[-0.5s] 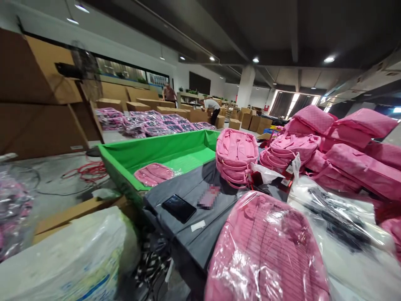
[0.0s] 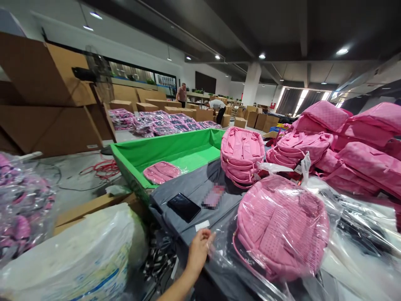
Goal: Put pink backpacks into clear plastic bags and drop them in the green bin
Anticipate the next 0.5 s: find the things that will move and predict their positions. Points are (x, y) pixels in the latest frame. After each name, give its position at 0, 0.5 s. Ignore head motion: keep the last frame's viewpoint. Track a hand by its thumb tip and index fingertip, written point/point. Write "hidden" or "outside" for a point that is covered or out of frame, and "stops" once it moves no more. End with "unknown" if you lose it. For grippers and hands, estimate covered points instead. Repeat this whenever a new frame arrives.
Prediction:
left hand: (217, 228)/(213, 235) outside

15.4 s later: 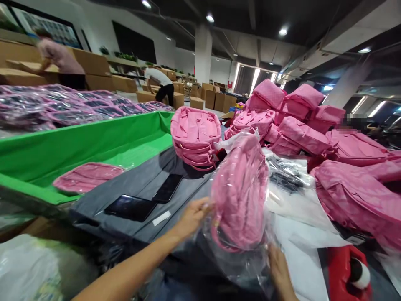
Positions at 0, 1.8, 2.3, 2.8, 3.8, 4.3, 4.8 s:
pink backpack: (241, 194) (242, 223) (242, 223) (242, 223) (244, 222) (247, 219) (244, 218)
clear plastic bag: (241, 209) (241, 243) (241, 245) (241, 238) (242, 235) (247, 230) (245, 229)
left hand: (216, 206)/(211, 215) (170, 266)/(165, 272) (148, 281)/(159, 275) (171, 244)/(173, 249) (220, 283)/(220, 274) (234, 259)/(224, 257) (233, 260)/(225, 258)

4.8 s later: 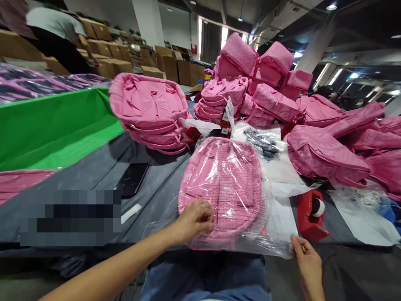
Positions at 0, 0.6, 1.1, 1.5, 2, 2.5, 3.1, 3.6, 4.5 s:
left hand: (214, 227)/(206, 228) (214, 222)/(204, 227) (214, 225)/(205, 226) (214, 224)/(204, 226) (213, 224)/(207, 224) (212, 223)/(207, 225) (183, 215)/(182, 218) (183, 214)/(185, 214) (183, 211)/(185, 214)
right hand: (291, 235)/(291, 240) (324, 218)/(324, 226) (323, 216)/(325, 227) (319, 230)/(318, 246) (240, 243)/(251, 243) (237, 216)/(243, 220) (230, 236)/(238, 232) (326, 218)/(322, 228) (312, 232)/(312, 246)

